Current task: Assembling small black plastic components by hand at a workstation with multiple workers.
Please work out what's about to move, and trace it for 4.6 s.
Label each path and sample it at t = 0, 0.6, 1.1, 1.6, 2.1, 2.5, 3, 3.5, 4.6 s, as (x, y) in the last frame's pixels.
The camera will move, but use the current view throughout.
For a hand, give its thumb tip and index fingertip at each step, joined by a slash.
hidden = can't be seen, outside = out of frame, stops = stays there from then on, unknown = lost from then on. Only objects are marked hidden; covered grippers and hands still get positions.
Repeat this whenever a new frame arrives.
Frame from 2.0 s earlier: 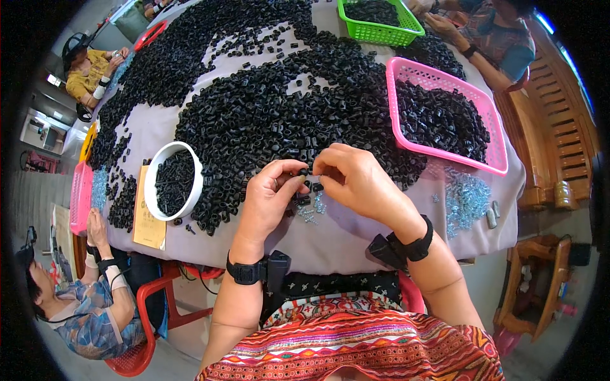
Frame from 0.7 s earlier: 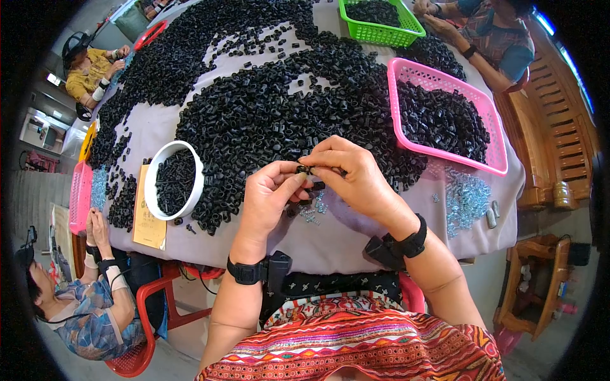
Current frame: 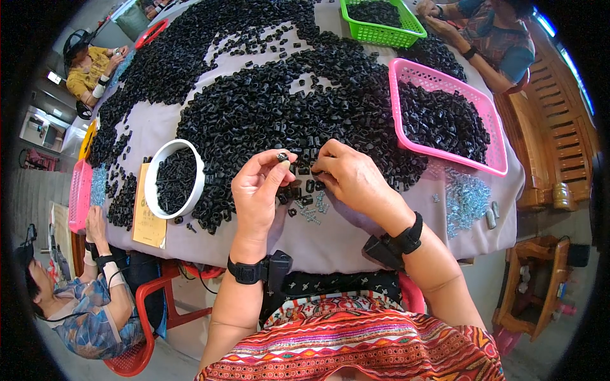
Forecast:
small black plastic housing: (282, 157) (282, 157) (294, 164) (294, 160) (310, 172) (308, 172) (308, 173) (306, 170) (314, 173)
left hand: (286, 163)/(288, 152) (285, 163)/(287, 151) (294, 166)/(297, 154) (295, 168)/(297, 156) (307, 176)/(308, 166) (308, 177)/(310, 166) (306, 177)/(308, 167) (305, 174)/(308, 166) (311, 172)/(317, 174)
right hand: (324, 175)/(318, 169) (328, 172)/(325, 162) (318, 180)/(315, 172) (318, 170)/(319, 162) (321, 158)/(313, 149) (319, 163)/(316, 156) (313, 167)/(312, 163) (314, 166)/(311, 162) (310, 185)/(320, 171)

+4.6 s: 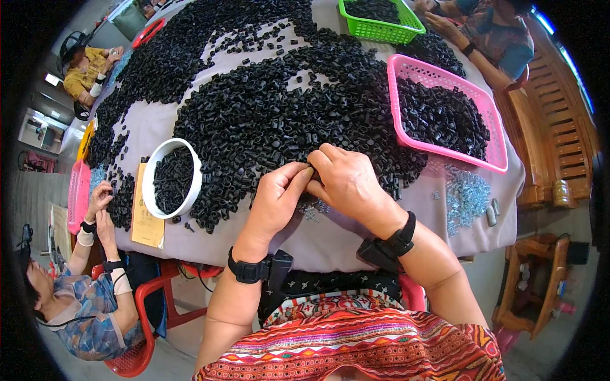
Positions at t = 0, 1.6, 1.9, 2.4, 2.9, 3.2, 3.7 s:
left hand: (309, 169)/(315, 171) (297, 177)/(300, 164) (297, 182)/(301, 169) (296, 180)/(298, 170) (294, 173)/(298, 159) (299, 174)/(301, 162) (303, 174)/(302, 152)
right hand: (309, 183)/(318, 168) (401, 107)/(412, 82) (333, 162)/(331, 160) (328, 162)/(331, 158) (330, 156)/(326, 149) (324, 161)/(324, 154) (317, 168)/(318, 162)

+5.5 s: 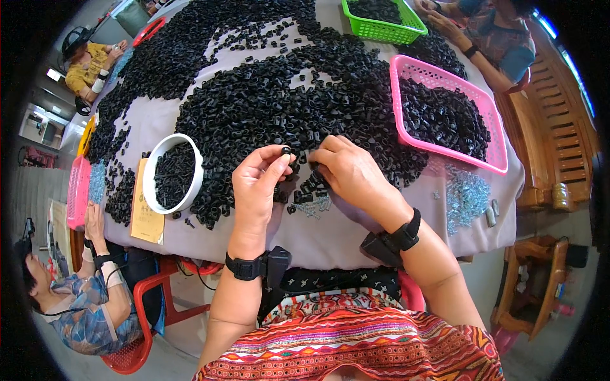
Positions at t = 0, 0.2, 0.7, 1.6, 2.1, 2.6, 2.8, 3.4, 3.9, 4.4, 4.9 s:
small black plastic housing: (286, 151) (287, 151) hidden hidden (292, 153) (304, 163) (308, 166) (311, 165) (305, 164) (314, 163) hidden
right hand: (324, 165)/(316, 158) (330, 161)/(322, 153) (333, 158)/(328, 152) (320, 167)/(316, 166) (321, 164)/(317, 155) (319, 163)/(312, 152) (314, 164)/(311, 156) (317, 160)/(314, 157) (312, 175)/(308, 159) (314, 180)/(314, 158) (309, 191)/(319, 176)

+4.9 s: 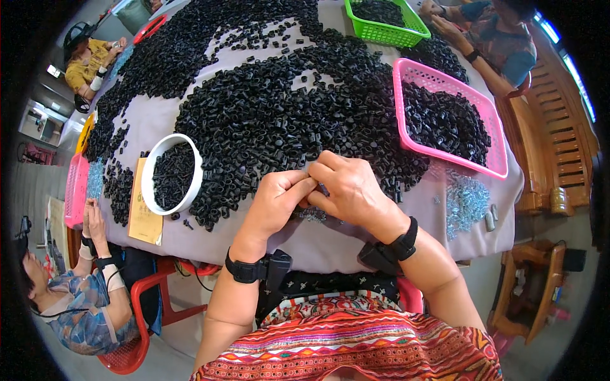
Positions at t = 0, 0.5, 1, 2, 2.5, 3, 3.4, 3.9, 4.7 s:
small black plastic housing: hidden hidden (303, 190) (302, 179) (303, 171) (307, 174) (304, 171) (301, 166) (311, 180)
left hand: (312, 178)/(318, 188) (290, 161)/(297, 162) (306, 191)/(310, 178) (304, 181)/(303, 173) (302, 171)/(301, 167) (305, 180)/(309, 171) (302, 177)/(307, 166) (303, 172)/(305, 160) (310, 181)/(316, 178)
right hand: (309, 194)/(320, 179) (367, 123)/(382, 108) (359, 144)/(361, 134) (319, 176)/(319, 171) (322, 176)/(326, 167) (323, 175)/(326, 168) (321, 179)/(325, 171) stops

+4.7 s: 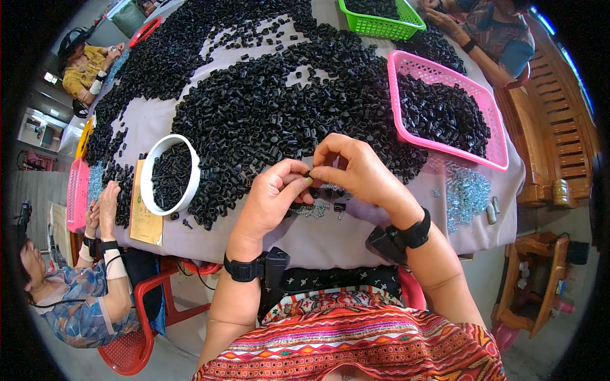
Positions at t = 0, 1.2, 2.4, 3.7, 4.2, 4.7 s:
small black plastic housing: (308, 175) (293, 158) (306, 169) (309, 161) (309, 166) (308, 166)
left hand: (307, 177)/(313, 173) (293, 163)/(295, 156) (304, 175)/(305, 167) (309, 164)/(317, 170) (310, 170)/(316, 178) (311, 170)/(316, 182)
right hand: (315, 174)/(320, 166) (322, 162)/(323, 157) (321, 168)/(303, 148) (306, 180)/(313, 162) (309, 183)/(310, 164) (310, 184)/(315, 169)

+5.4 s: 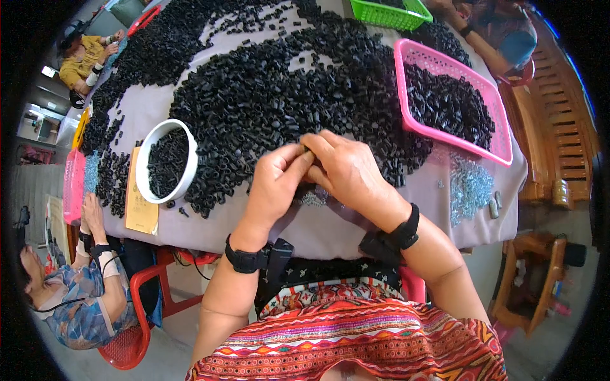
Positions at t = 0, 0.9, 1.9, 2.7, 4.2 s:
small black plastic housing: hidden hidden hidden (292, 138) (301, 149)
left hand: (309, 151)/(316, 158) (304, 150)/(311, 157) (299, 158)/(300, 147) (296, 143)/(295, 133) (304, 153)/(304, 146)
right hand: (309, 166)/(314, 150) (305, 163)/(313, 154) (421, 86)/(431, 67) (339, 167)/(336, 165) (315, 148)/(310, 141)

